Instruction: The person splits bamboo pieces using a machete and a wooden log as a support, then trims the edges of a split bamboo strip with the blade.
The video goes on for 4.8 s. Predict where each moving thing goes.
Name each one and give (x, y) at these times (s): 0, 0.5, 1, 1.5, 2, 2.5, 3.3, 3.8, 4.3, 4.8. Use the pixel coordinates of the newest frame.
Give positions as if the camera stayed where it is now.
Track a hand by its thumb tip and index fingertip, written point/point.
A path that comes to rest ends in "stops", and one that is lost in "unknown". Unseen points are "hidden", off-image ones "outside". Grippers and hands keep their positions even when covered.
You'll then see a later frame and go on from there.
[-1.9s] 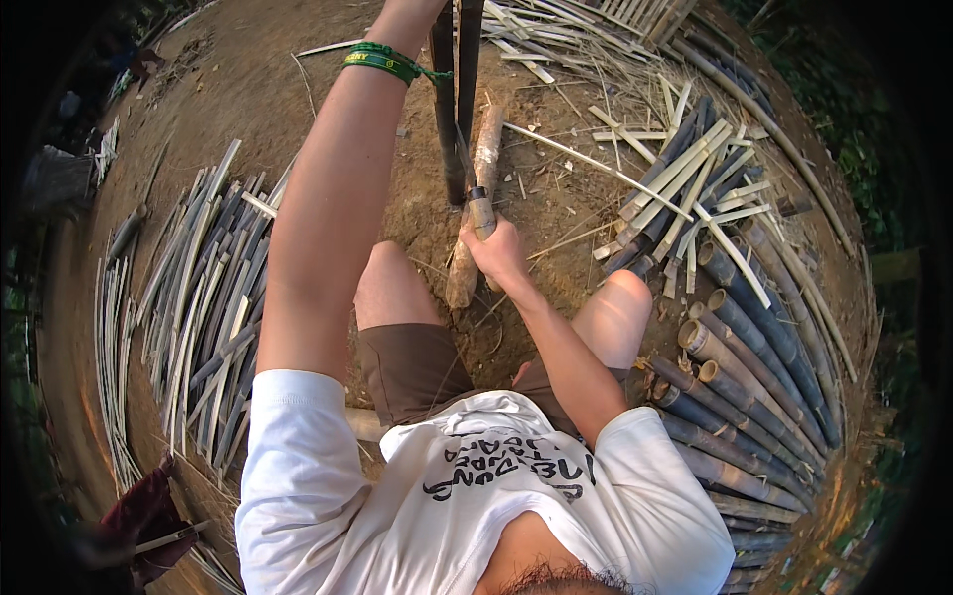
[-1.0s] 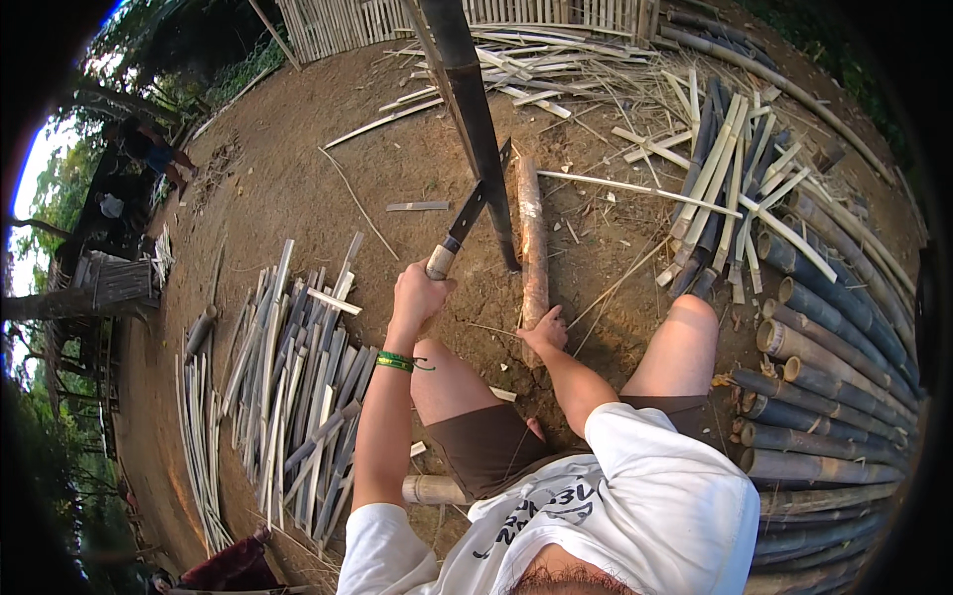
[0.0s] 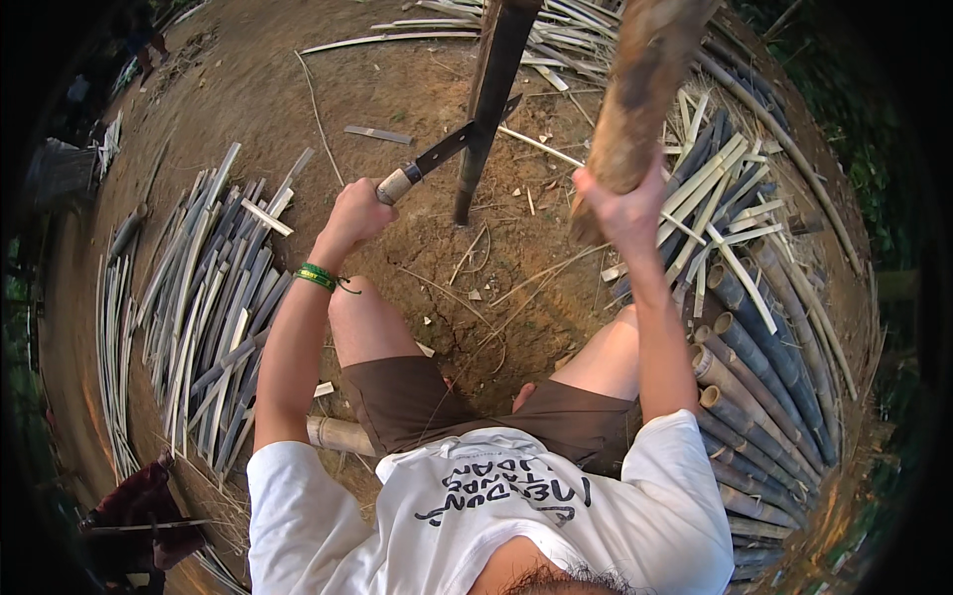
machete with perforated blade: (427, 161) (435, 184) (443, 182) (444, 189) (444, 216) (422, 223) (415, 213) (423, 242) (424, 253) (424, 253)
short wooden log: (637, 104) (631, 115) (532, 203) (590, 136) (490, 201) (508, 166) (558, 233) stops
long split bamboo strip: (481, 97) (481, 86) (489, 82) (502, 88) (343, 97) (328, 223) (328, 223) (328, 223) (328, 223) (338, 214)
wide split bamboo strip: (496, 92) (487, 112) (493, 110) (514, 101) (615, 174) (508, 199) (508, 199) (475, 178) (360, 194) (629, 176)
left hand: (391, 210)/(385, 200) (397, 229)/(401, 212) (411, 222)/(403, 219) (414, 226)/(408, 219) (420, 248)/(414, 247) (400, 245)/(391, 242) (430, 244)/(408, 251) (434, 295)/(410, 282) (354, 225)/(343, 218) (297, 311)/(273, 299)
right hand: (579, 167)/(627, 131) (602, 173)/(627, 139) (523, 252)/(546, 233) (550, 206)/(580, 179) (495, 246)/(502, 241) (494, 186)/(500, 191) (458, 287)/(479, 275) (451, 300)/(462, 297) (468, 280)/(471, 282) (604, 281)/(604, 282)

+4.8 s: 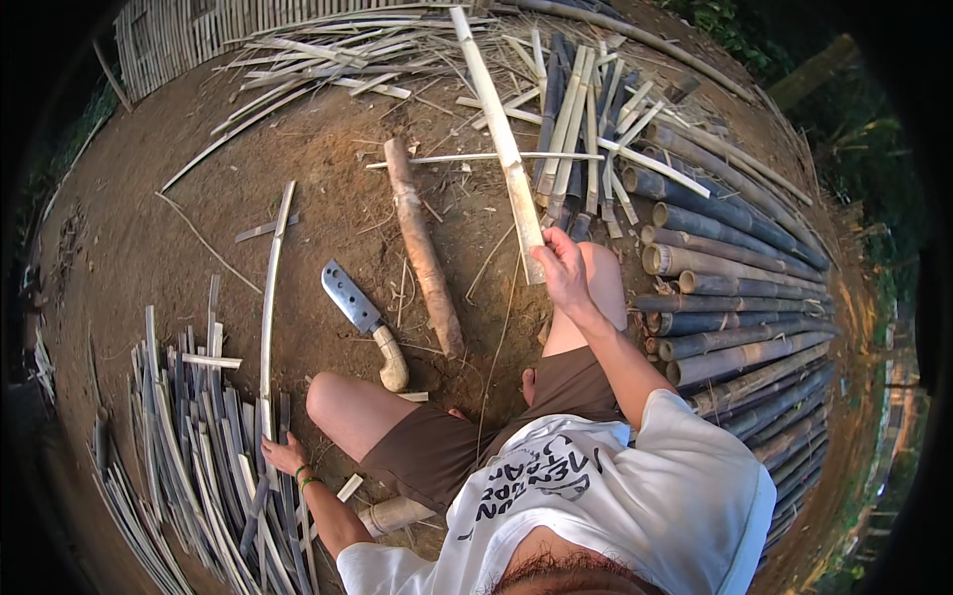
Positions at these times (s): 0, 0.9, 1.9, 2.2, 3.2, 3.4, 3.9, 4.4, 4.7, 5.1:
short wooden log: (421, 245) (388, 258) (419, 267) (455, 283) (470, 162) (465, 198) (451, 219) stops
long split bamboo strip: (268, 327) (271, 376) (271, 376) (271, 376) (271, 376) (271, 376) (271, 376) (271, 376) (271, 376) (268, 389)
left hand: (286, 434)/(259, 436) (291, 434)/(277, 436) (298, 431)/(278, 433) (296, 432)/(275, 433) (333, 442)/(301, 445) (365, 440)/(337, 439) (427, 463)/(402, 460) (320, 460)/(294, 466) (298, 449)/(277, 451) (291, 448)/(280, 451)
right hand: (532, 244)/(533, 246) (410, 347)/(424, 315) (440, 356)/(452, 342) (466, 366)/(469, 356) (470, 252)/(496, 231) (461, 283)/(485, 254) (394, 377)/(401, 343) stops

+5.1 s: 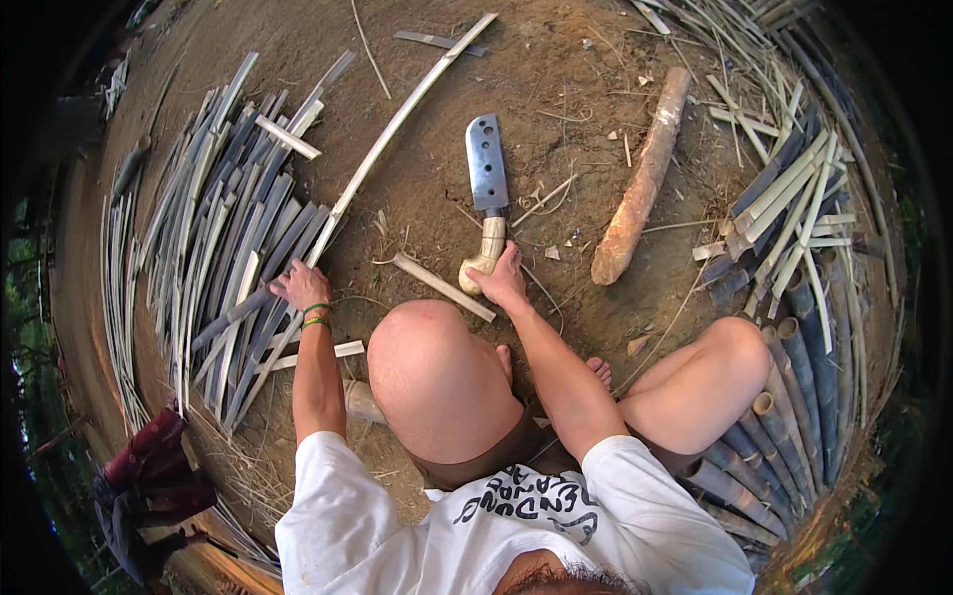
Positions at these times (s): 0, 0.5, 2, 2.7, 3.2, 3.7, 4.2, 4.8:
machete with perforated blade: (490, 196) (494, 196) (546, 188) (546, 188) (542, 207) (546, 219) (546, 219) (530, 214)
short wooden log: (645, 176) (645, 176) (645, 176) (645, 176) (645, 176) (642, 164) (467, 147) (409, 132)
long split bamboo strip: (343, 205) (411, 164) (528, 236) (671, 408) (437, 168) (321, 103) hidden (387, 34)
left hand: (316, 269)/(303, 265) (337, 266)/(330, 270) (352, 345)/(365, 342) (265, 371)/(302, 358) (117, 333)/(151, 227) (64, 238)/(107, 157) unknown
right hand: (470, 271)/(509, 240) (468, 268)/(508, 239) (524, 201)/(522, 206) (524, 211)/(530, 217) (535, 236)/(565, 218) (580, 209)/(608, 212) (440, 254)/(472, 221) (517, 261)/(540, 232)

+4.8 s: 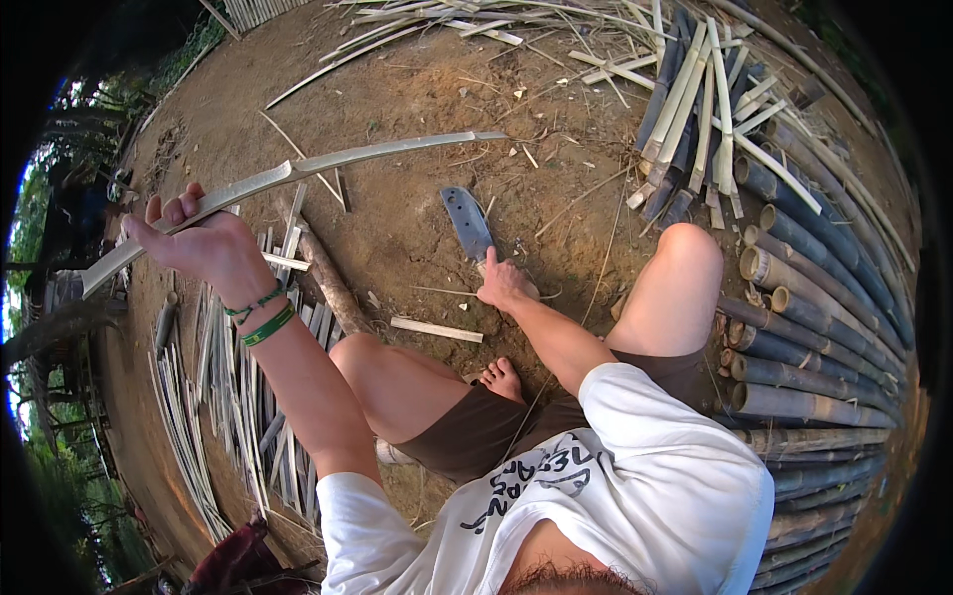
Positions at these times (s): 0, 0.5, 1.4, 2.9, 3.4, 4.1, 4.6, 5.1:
machete with perforated blade: (476, 241) (514, 196) (426, 74) (485, 122) (505, 135) (499, 125) (540, 164) (492, 130)
long split bamboo strip: (286, 173) (284, 166) (345, 115) (344, 123) (338, 119) (337, 120) (320, 111) (330, 78)
left hand: (119, 244)/(160, 191) (98, 329)/(111, 204) (44, 373)/(103, 217) (42, 335)/(118, 224) (35, 270)/(99, 200) (42, 248)/(104, 187) (47, 217)/(113, 162) unknown
right hand: (488, 283)/(498, 253) (502, 246)/(511, 249) (434, 197)/(456, 197) (497, 168)/(504, 201) (515, 169)/(521, 199) (517, 166)/(519, 194) (538, 175)/(540, 209) (512, 187)/(517, 221)

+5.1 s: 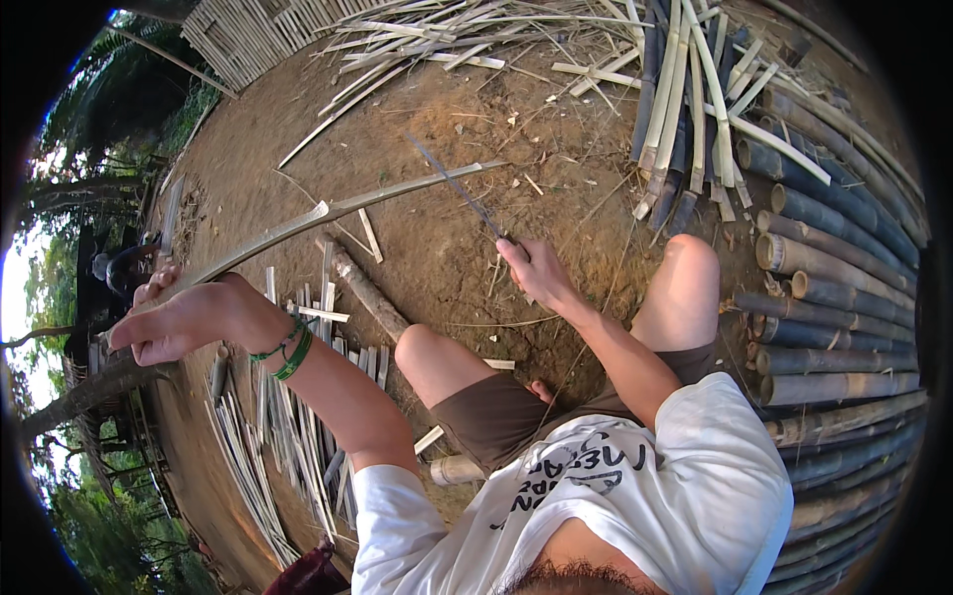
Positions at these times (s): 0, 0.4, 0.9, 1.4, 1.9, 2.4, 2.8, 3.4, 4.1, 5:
machete with perforated blade: (469, 198) (420, 196) (322, 259) (293, 329) (455, 196) (523, 171) (514, 174) (406, 179) (369, 225) (387, 240)
long split bamboo strip: (310, 219) (305, 256) (305, 295) (338, 287) (335, 261) (342, 239) (338, 236) (301, 212) (335, 261) (359, 282)
left hand: (109, 353)/(144, 306) (138, 415)/(168, 329) (184, 464)/(198, 363) (193, 466)/(209, 379) (159, 443)/(191, 355) (150, 420)/(184, 337) (140, 406)/(178, 329) (107, 364)/(115, 247) (161, 444)/(183, 339) (177, 444)/(222, 354)
right hand: (501, 243)/(514, 269) (479, 272)/(490, 291) (417, 358)/(437, 339) (438, 344)/(459, 324) (483, 248)/(498, 262) (525, 203)/(538, 225) (528, 200)/(542, 223) (446, 267)/(453, 290) (430, 302)/(450, 299) (432, 326)/(453, 316)

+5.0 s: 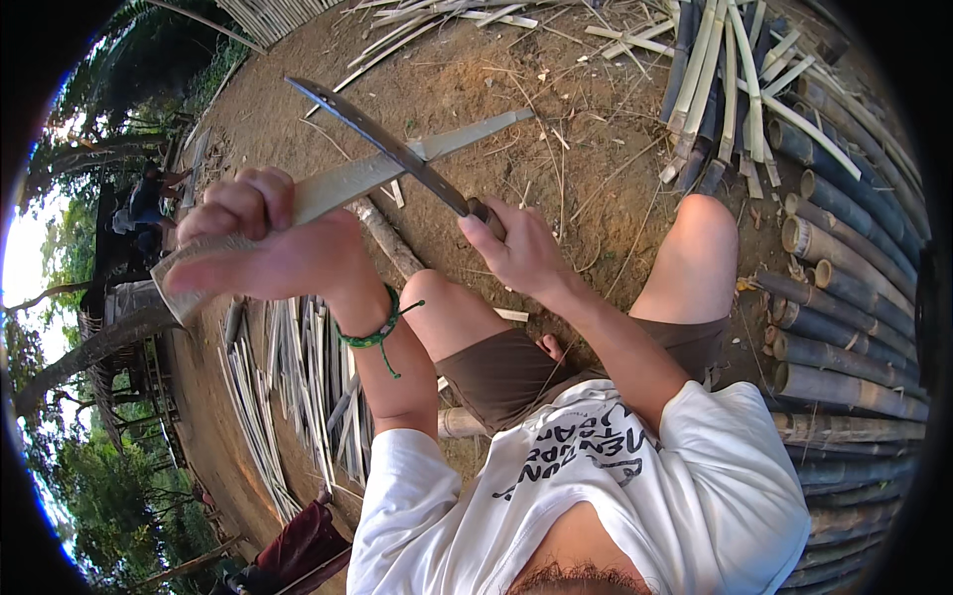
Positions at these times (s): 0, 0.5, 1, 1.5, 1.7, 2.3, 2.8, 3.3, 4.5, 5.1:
machete with perforated blade: (402, 156) (356, 180) (337, 205) (450, 144) (443, 157) (486, 161) (407, 185) (352, 222) (528, 123) (545, 144)
long split bamboo strip: (365, 174) (380, 171) (380, 175) (376, 167) (381, 170) (380, 193) (364, 196) (366, 185) (379, 175) (352, 171)
left hand: (159, 321)/(221, 237) (160, 319)/(220, 244) (166, 301)/(228, 240) (170, 298)/(240, 233) (180, 328)/(241, 241) (207, 367)/(251, 285) (198, 364)/(237, 292) (197, 367)/(235, 294) (186, 362)/(222, 299) (160, 307)/(205, 264)
right hand: (440, 242)/(464, 240) (438, 255)/(461, 248) (445, 255)/(473, 252) (495, 228)/(508, 225) (500, 248)/(509, 239) (524, 235)/(528, 227) (483, 251)/(488, 234) (476, 254)/(484, 244) (548, 178)/(546, 172) (543, 177)/(554, 175)

